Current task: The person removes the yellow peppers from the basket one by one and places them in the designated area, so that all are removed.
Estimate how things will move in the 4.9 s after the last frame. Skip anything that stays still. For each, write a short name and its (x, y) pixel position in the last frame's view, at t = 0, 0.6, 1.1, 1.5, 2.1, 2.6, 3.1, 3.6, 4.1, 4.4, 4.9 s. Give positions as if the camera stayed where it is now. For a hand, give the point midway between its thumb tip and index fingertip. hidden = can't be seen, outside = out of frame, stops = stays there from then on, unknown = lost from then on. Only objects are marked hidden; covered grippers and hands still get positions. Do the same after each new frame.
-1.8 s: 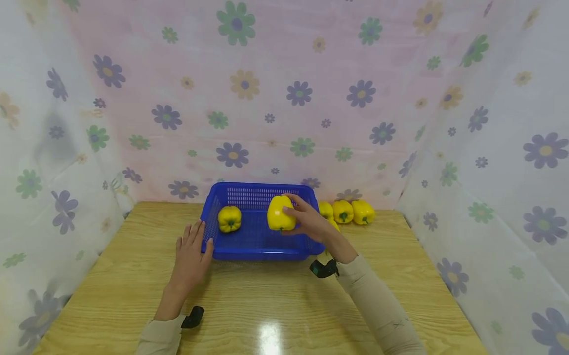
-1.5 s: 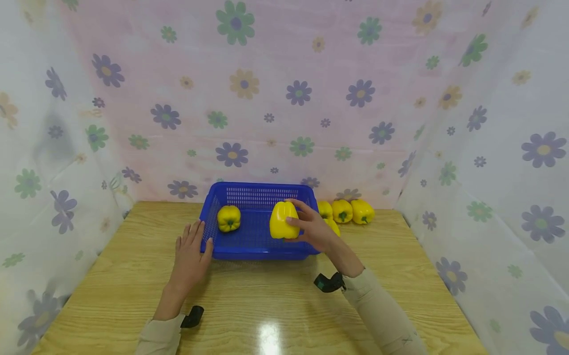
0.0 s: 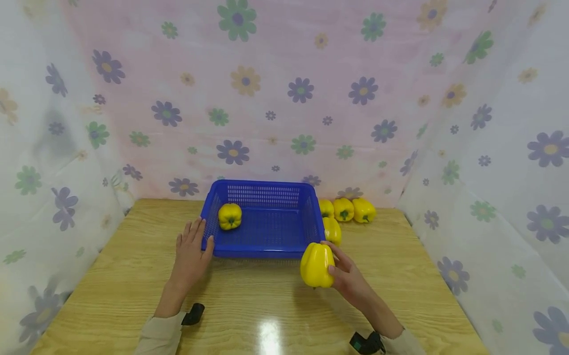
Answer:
yellow bell pepper: (317, 265) (337, 267) (359, 251) (363, 245) (355, 240) (353, 235) (351, 231) stops
right hand: (329, 255) (345, 254) (369, 241) (373, 234) (363, 230) (361, 225) (360, 221) (357, 221) (359, 220) (364, 219) (350, 204)

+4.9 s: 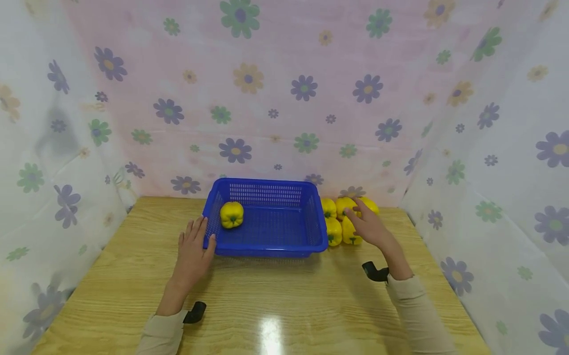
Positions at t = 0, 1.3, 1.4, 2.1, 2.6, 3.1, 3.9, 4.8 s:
yellow bell pepper: (231, 215) (231, 215) (231, 215) (231, 215) (231, 215) (230, 215) (233, 211) (241, 199)
right hand: (353, 203) (269, 186) (266, 187) (249, 207) (240, 208) (236, 208) (236, 205) (248, 193)

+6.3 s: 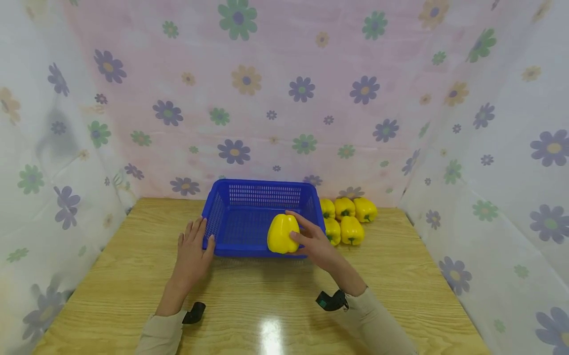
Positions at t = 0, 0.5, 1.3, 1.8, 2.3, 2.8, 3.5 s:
yellow bell pepper: (283, 234) (306, 253) (356, 265) (381, 253) (379, 239) (374, 234) (372, 232)
right hand: (293, 221) (317, 241) (367, 256) (392, 244) (388, 230) (383, 225) (382, 223)

